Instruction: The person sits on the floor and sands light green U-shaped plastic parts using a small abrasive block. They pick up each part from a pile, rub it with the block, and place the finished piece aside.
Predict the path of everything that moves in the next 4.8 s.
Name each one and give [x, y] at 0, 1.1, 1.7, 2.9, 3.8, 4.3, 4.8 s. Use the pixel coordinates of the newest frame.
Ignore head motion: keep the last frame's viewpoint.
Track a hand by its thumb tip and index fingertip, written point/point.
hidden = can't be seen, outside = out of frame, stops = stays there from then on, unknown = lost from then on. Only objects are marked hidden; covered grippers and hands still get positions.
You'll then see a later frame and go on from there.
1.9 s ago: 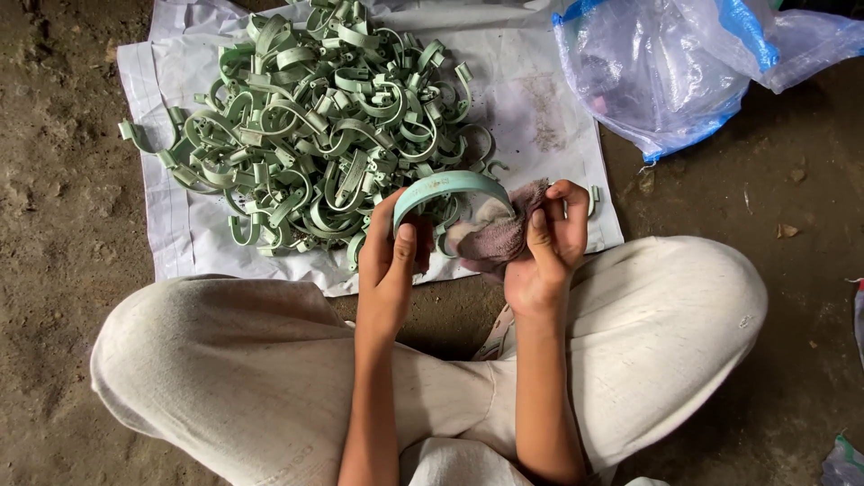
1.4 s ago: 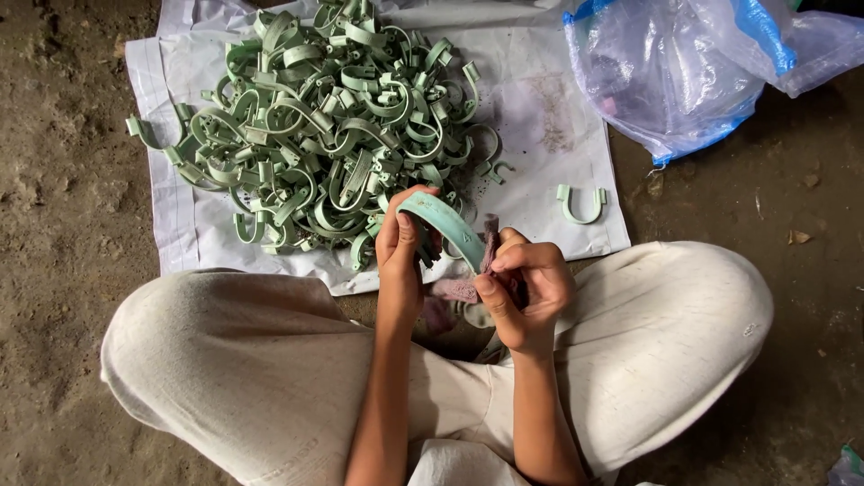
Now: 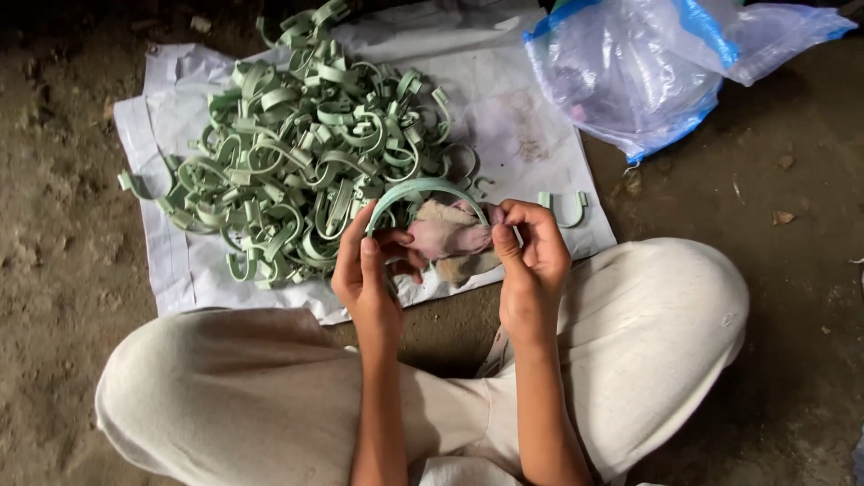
large teal-green U-shaped plastic clamp: [424, 186] [543, 121] stops
pink-grey abrasive rag: [454, 238] [534, 251] [530, 253] [445, 209] [442, 225] [395, 251] [406, 270]
small light green U-shaped plastic clamp: hidden hidden hidden [420, 232] [420, 222] [394, 224] [412, 237]
left hand: [364, 242]/[369, 208] [510, 124]/[512, 103] [372, 121]/[375, 95] [387, 223]/[437, 233] [444, 250]/[405, 184] [430, 265]/[362, 185] [439, 270]/[400, 199]
right hand: [498, 221]/[505, 223] [508, 278]/[520, 274] [477, 276]/[489, 281] [472, 214]/[468, 210] [479, 213]/[478, 215] [428, 243]/[424, 231] [431, 269]/[420, 266]

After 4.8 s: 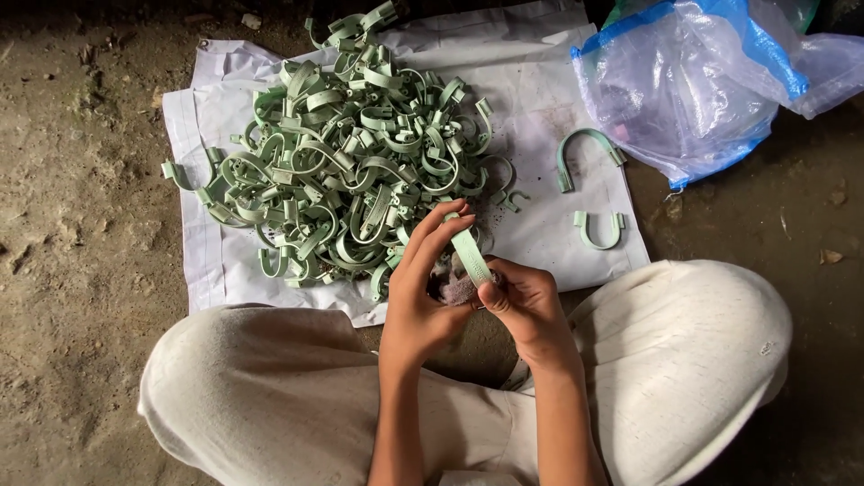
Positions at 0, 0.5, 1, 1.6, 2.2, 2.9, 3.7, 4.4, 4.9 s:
pink-grey abrasive rag: [456, 286] [459, 293] [471, 298] [476, 267] [451, 259] [464, 267] [465, 274] [471, 276] [438, 269]
small light green U-shaped plastic clamp: [470, 255] [475, 261] [465, 244] [509, 213] [475, 216] [475, 224] [455, 239] hidden hidden
left hand: [499, 292]/[470, 217] [499, 309]/[477, 226] [414, 236]/[434, 211] [451, 260]/[478, 253] [447, 255]/[451, 222] [466, 256]/[470, 243] [454, 254]/[444, 267] [428, 273]/[436, 291] [425, 259]/[437, 277]
right hand: [483, 287]/[470, 284] [496, 289]/[482, 301] [491, 275]/[480, 290] [495, 253]/[489, 257] [458, 279]/[452, 255] [485, 269]/[485, 255] [487, 260]/[490, 259] [520, 250]/[518, 240] [466, 274]/[428, 251]

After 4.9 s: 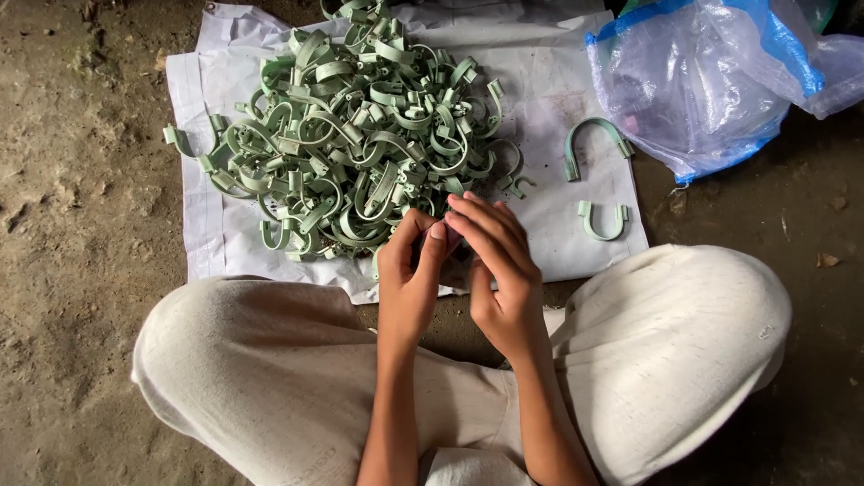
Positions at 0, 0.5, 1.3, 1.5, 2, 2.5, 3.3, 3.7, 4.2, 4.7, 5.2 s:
pink-grey abrasive rag: [452, 236] [458, 230] [454, 236] [463, 238] [467, 251] [468, 232] [436, 233] [467, 216] [488, 242] [469, 259] [464, 254]
small light green U-shaped plastic clamp: hidden hidden hidden hidden hidden hidden [465, 211] [483, 205] [523, 198] [474, 224] [454, 236]
left hand: [439, 226]/[449, 246] [440, 221]/[451, 250] [439, 233]/[445, 266] [448, 236]/[457, 269] [451, 233]/[459, 264] [452, 222]/[456, 262] [454, 216]/[445, 252] [472, 230]/[475, 250] [482, 247]/[491, 255] [446, 225]/[466, 209] [423, 219]/[436, 209]
right hand: [481, 242]/[445, 215] [481, 222]/[461, 204] [461, 227]/[450, 224] [476, 221]/[470, 237] [482, 226]/[452, 220] [469, 224]/[469, 212] [490, 221]/[481, 225] [512, 218]/[502, 231] [538, 208]/[514, 244] [474, 246]/[465, 266] [487, 236]/[462, 223]

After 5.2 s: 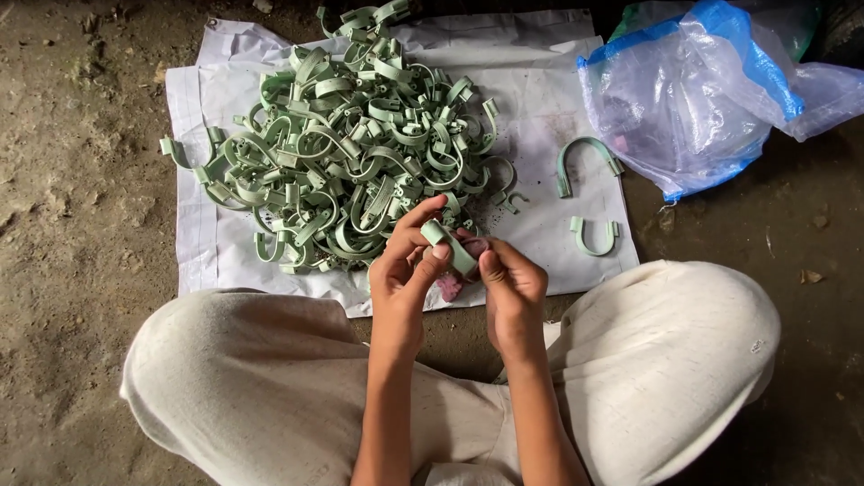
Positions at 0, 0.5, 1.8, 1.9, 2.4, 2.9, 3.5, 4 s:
pink-grey abrasive rag: [462, 266] [475, 231] [476, 229] [469, 223] [488, 237] [551, 230] [550, 226] [530, 219]
small light green U-shaped plastic clamp: [452, 248] [421, 232] [421, 255] [423, 253] [449, 259] [492, 265] [503, 264] [486, 237]
left hand: [423, 232]/[435, 221] [397, 235]/[405, 226] [393, 240]/[414, 223] [398, 238]/[411, 215] [420, 245]/[443, 229] [473, 229]/[484, 234] [456, 205]/[441, 180] [489, 237]/[484, 227]
right hand: [485, 249]/[460, 236] [506, 247]/[489, 238] [506, 228]/[503, 199] [484, 243]/[470, 223] [480, 251]/[483, 231] [561, 244]/[566, 233] [572, 244]/[571, 235] [551, 226]/[553, 220]

